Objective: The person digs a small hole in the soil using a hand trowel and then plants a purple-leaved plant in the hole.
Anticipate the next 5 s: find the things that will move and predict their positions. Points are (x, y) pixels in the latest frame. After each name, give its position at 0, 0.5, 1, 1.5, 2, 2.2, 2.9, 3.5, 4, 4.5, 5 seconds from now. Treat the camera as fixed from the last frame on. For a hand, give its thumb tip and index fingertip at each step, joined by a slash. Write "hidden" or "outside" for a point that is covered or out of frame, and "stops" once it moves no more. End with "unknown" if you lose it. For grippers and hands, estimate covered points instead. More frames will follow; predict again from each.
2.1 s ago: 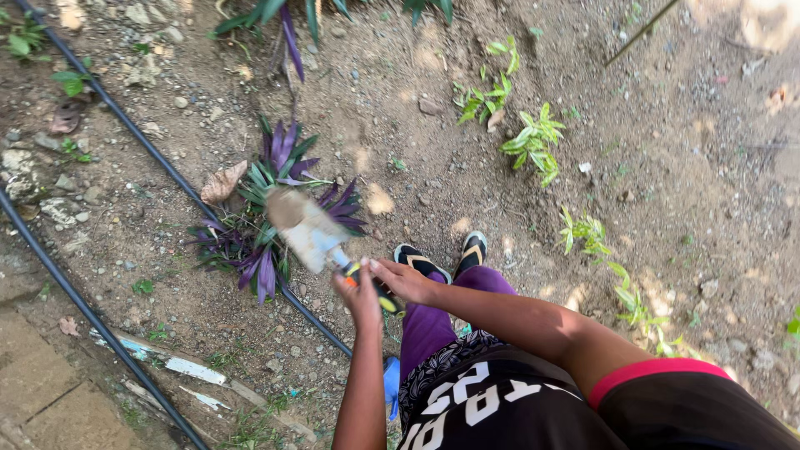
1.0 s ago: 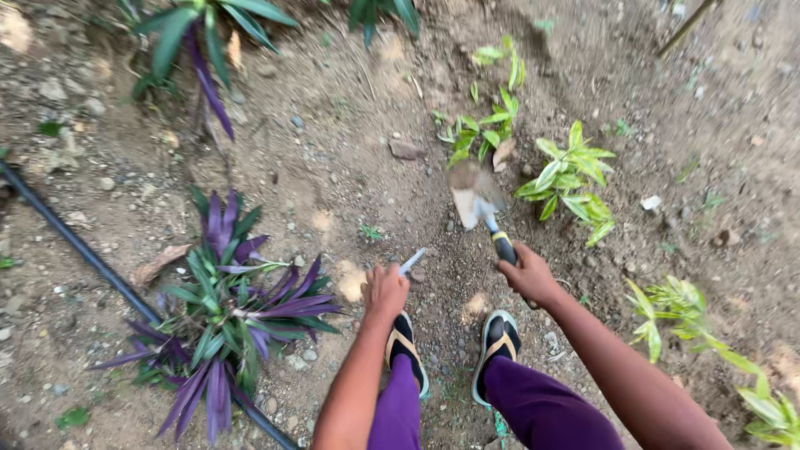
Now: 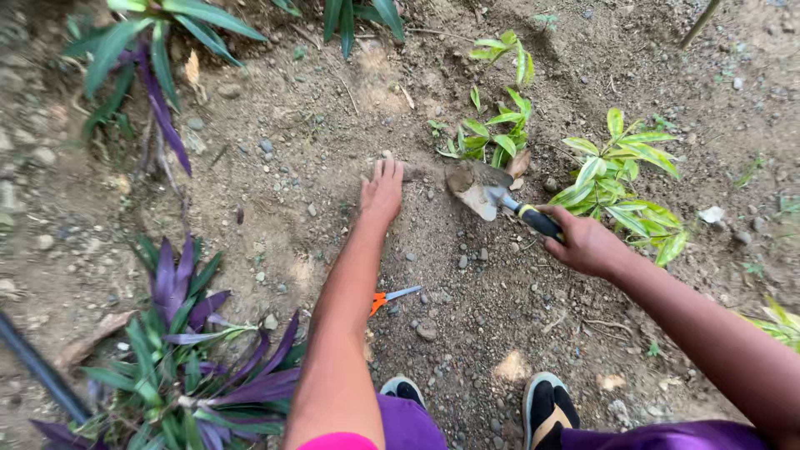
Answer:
hand trowel with black and yellow handle: (498, 196) (474, 204) (466, 207) (463, 201) (466, 197) (471, 197) (439, 168) (399, 154) (411, 159) (430, 170) (425, 163)
flat brown stone: (406, 171) (394, 164) (390, 174) (394, 169) (397, 169) (393, 165) (243, 184) (233, 216) stops
left hand: (390, 186)/(398, 169) (395, 176)/(405, 166) (395, 182)/(405, 166) (390, 180)/(405, 157) (402, 183)/(405, 167) (409, 193)/(405, 165) (280, 178)/(258, 163) (359, 195)/(327, 164) stops
right hand: (545, 244)/(540, 209) (503, 238)/(507, 217) (494, 243)/(498, 220) (494, 235)/(494, 203) (499, 227)/(495, 196) (511, 230)/(508, 203) (481, 215)/(475, 178) (426, 187)/(423, 161) (447, 182)/(436, 156) (472, 203)/(457, 178) (471, 205)/(464, 178)

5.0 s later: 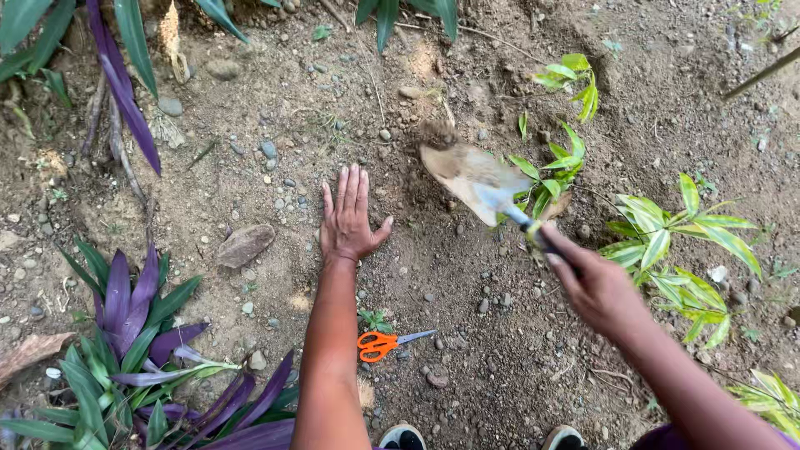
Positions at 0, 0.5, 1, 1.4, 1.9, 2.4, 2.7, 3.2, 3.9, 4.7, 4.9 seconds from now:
hand trowel with black and yellow handle: (498, 200) (469, 204) (462, 210) (530, 186) (519, 200) (522, 213) (469, 216) (468, 212) (465, 205) (470, 213) (505, 218)
left hand: (389, 217)/(359, 172) (390, 218)/(360, 171) (387, 223)/(357, 172) (404, 227)/(372, 175) (402, 234)/(375, 171) (399, 236)/(369, 173) (395, 239)/(367, 175) (397, 239)/(367, 177) (400, 247)/(370, 174) stops
right hand: (554, 268)/(546, 232) (500, 247)/(495, 219) (483, 245)/(483, 213) (597, 262)/(592, 204) (552, 242)/(547, 205) (563, 271)/(561, 229) (498, 269)/(495, 234) (498, 258)/(495, 221) (496, 254)/(493, 221) (504, 256)/(494, 222) (544, 278)/(539, 239)

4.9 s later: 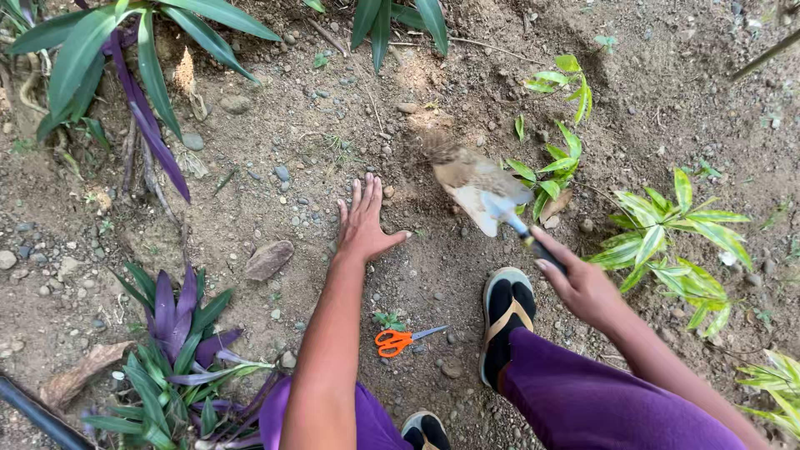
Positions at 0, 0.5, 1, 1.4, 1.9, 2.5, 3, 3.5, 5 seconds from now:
hand trowel with black and yellow handle: (502, 210) (460, 173) (474, 208) (476, 219) (503, 191) (467, 215) (508, 196) (466, 204) (477, 194)
left hand: (409, 239)/(376, 177) (411, 231)/(374, 172) (441, 216)/(447, 189) (439, 213)/(446, 192) (472, 183)/(479, 167) (434, 214)/(446, 196) (480, 197)/(483, 186) (436, 205)/(447, 186) (424, 211)/(432, 183)
right hand: (540, 266)/(536, 228) (504, 241)/(505, 199) (519, 255)/(512, 211) (505, 261)/(503, 220) (546, 259)/(547, 217) (494, 267)/(492, 231) (546, 258)/(548, 216) (493, 247)/(491, 208) (501, 253)/(506, 212)

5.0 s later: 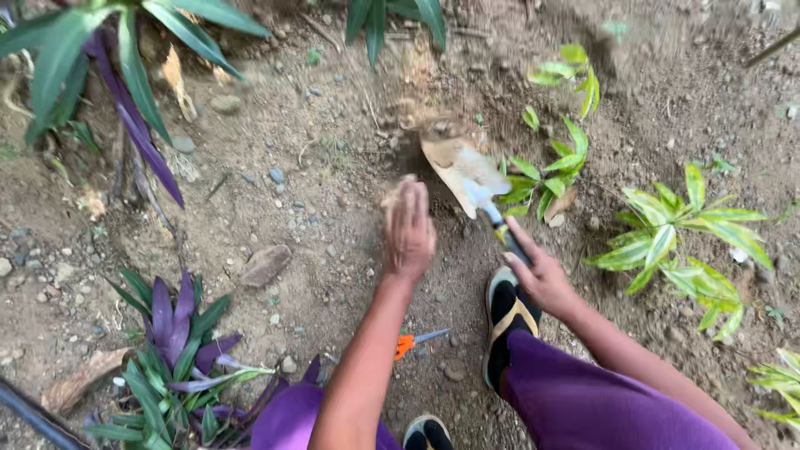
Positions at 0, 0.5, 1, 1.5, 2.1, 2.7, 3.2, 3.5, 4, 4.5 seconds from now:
hand trowel with black and yellow handle: (480, 196) (472, 212) (469, 208) (485, 231) (473, 198) (490, 197) (467, 204) (465, 199) (482, 199) (459, 218)
left hand: (425, 213)/(433, 185) (414, 225)/(396, 187) (415, 236)/(400, 201) (411, 234)/(402, 203) (415, 241)/(403, 208) (417, 237)/(404, 205) (415, 241)/(402, 205) (414, 241)/(403, 205) (414, 235)/(398, 203) (413, 241)/(391, 206)
right hand: (505, 258)/(510, 215) (502, 254)/(495, 212) (503, 252)/(496, 212) (525, 271)/(516, 229) (525, 239)/(518, 203) (548, 249)/(531, 211) (520, 247)/(511, 202) (508, 232)/(499, 199) (537, 249)/(526, 206) (505, 265)/(495, 229)

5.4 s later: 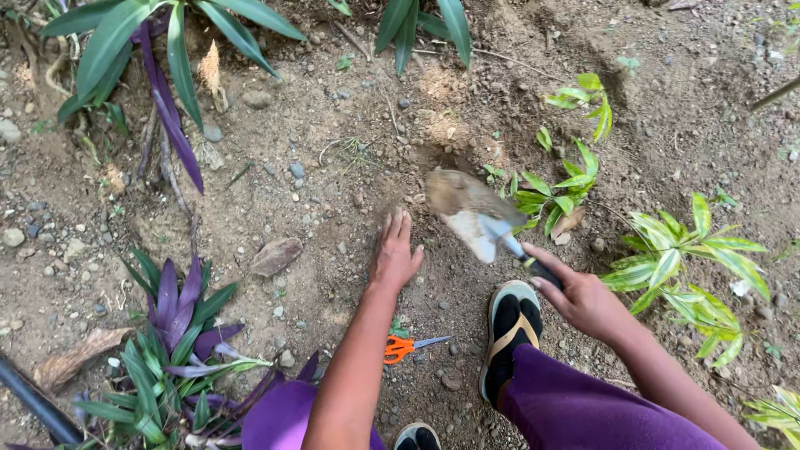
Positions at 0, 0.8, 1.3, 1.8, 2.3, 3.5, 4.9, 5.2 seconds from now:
hand trowel with black and yellow handle: (495, 230) (412, 258) (409, 256) (404, 287) stops
purple and green leaved plant cutting: (244, 410) (244, 410) (243, 413) (138, 440) (322, 198) (213, 291) (235, 254) (248, 240)
long green leaf: hidden hidden hidden hidden hidden hidden (314, 308) (242, 280)
left hand: (419, 248)/(404, 212) (281, 274)/(275, 273) (214, 403)/(194, 414) (183, 383)/(118, 391) (300, 273)/(303, 261) (285, 259)/(281, 246) (300, 264)/(293, 255) (268, 272)/(275, 255)
right hand: (536, 287)/(528, 249) (482, 266)/(478, 237) (459, 249)/(444, 262) (448, 315)/(428, 334) (361, 256)/(362, 235) (329, 244)/(320, 224) (306, 269)/(302, 256) (306, 251)/(308, 241)

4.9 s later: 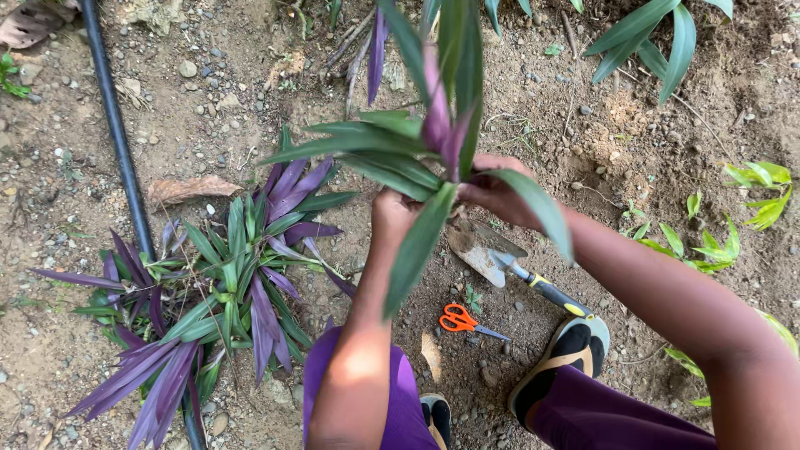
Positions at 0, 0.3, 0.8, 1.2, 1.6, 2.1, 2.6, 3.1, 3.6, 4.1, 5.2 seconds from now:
hand trowel with black and yellow handle: (506, 262) (506, 262) (506, 262) (506, 262) (506, 262) (506, 262) (506, 262) (509, 265) (537, 281) (663, 313) (693, 171)
purple and green leaved plant cutting: (438, 144) (467, 131) (492, 109) (442, 125) (338, 180) (309, 186) (342, 173) (383, 161) (567, 167) (563, 163) (549, 199)
long green leaf: (419, 244) (379, 186) (316, 173) (360, 198) (371, 240) (383, 288) stops
left hand: (443, 194)/(437, 184) (424, 184)/(432, 174) (359, 175)/(374, 182) (400, 192)/(354, 164) (395, 173)/(394, 160) (362, 178)/(345, 160) (395, 180)/(390, 163) (443, 177)/(426, 156) (587, 196)/(581, 191) (572, 198)/(565, 196) (558, 212)/(561, 206)
right hand: (454, 197)/(453, 186) (464, 182)/(462, 177) (473, 145)/(469, 144) (451, 184)/(450, 177) (446, 164)/(427, 171) (414, 214)/(410, 191) (439, 166)/(421, 169) (514, 297)/(503, 271) (555, 310)/(550, 290) (646, 365)/(655, 369) (669, 214)/(678, 192)

